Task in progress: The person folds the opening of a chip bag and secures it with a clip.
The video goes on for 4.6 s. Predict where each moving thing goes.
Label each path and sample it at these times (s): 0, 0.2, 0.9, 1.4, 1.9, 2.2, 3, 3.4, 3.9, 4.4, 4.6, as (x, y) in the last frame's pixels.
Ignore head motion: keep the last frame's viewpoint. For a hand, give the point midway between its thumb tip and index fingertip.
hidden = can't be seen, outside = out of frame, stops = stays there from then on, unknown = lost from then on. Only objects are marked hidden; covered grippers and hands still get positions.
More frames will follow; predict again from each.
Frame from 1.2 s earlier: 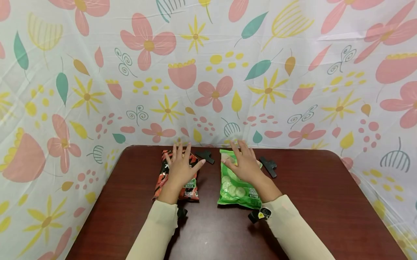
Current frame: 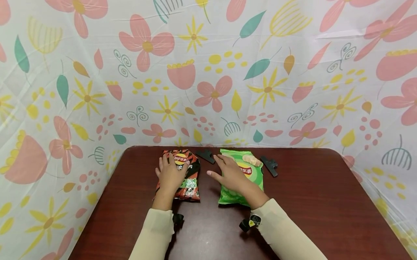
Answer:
black and red chip bag: (179, 176) (179, 176) (179, 176) (179, 175) (180, 175) (181, 173) (184, 168) (185, 167) (185, 166) (190, 168) (193, 170)
left hand: (186, 157) (184, 159) (179, 163) (178, 164) (178, 163) (178, 162) (178, 157) (176, 155) (176, 154) (179, 153) (182, 154)
right hand: (218, 164) (216, 167) (207, 174) (201, 178) (201, 177) (201, 176) (210, 165) (211, 163) (212, 162) (215, 159) (215, 157)

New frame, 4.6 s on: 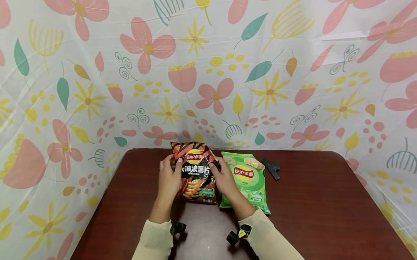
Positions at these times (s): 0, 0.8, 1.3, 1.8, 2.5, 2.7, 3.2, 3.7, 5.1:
left hand: (183, 156) (186, 154) (200, 150) (204, 147) (207, 152) (206, 152) (204, 152) (205, 154) (201, 155)
right hand: (216, 160) (217, 159) (217, 160) (217, 161) (215, 163) (215, 165) (217, 161) (215, 164) (212, 168)

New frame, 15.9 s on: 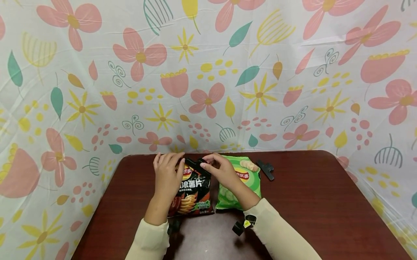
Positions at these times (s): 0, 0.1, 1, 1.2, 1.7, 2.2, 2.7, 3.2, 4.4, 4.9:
black bag clip: (198, 167) (197, 166) (202, 162) (203, 161) (204, 161) (205, 161) (202, 161) (198, 159) (196, 162) (195, 166)
left hand: (191, 156) (190, 155) (175, 158) (175, 159) (177, 164) (181, 165) (177, 166) (174, 166) (176, 170) (177, 173)
right hand: (209, 162) (209, 162) (214, 158) (215, 158) (215, 157) (216, 156) (216, 165) (213, 174) (207, 182) (206, 185)

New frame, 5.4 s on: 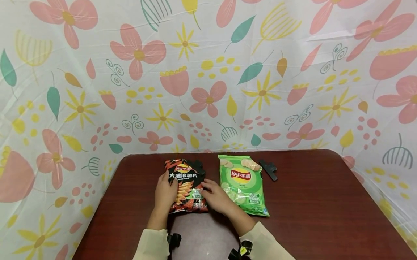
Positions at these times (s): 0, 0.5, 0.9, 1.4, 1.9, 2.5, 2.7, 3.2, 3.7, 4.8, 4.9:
left hand: (178, 174) (177, 172) (179, 169) (187, 168) (199, 169) (212, 172) (215, 173) (219, 172) (225, 174) (229, 180) (229, 181)
right hand: (207, 186) (207, 185) (207, 181) (210, 173) (219, 170) (232, 167) (237, 167) (247, 166) (253, 165) (263, 166) (264, 166)

